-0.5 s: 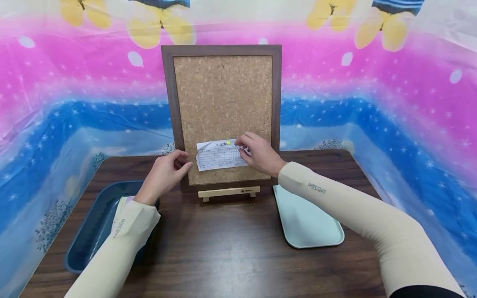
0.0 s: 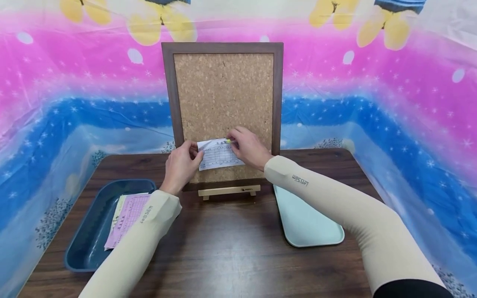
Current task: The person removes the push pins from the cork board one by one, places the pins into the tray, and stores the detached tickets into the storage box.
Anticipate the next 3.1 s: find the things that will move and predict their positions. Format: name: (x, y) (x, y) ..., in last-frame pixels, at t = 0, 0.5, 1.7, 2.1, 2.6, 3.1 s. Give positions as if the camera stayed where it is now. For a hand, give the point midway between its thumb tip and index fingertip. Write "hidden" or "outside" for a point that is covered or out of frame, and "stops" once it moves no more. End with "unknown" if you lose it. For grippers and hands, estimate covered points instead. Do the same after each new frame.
white paper ticket: (225, 154) (226, 153) (225, 154) (218, 154) (200, 156) (179, 165)
left hand: (199, 150) (198, 150) (197, 149) (189, 150) (170, 152) (150, 159)
right hand: (225, 143) (224, 143) (225, 147) (235, 151) (254, 153) (272, 158)

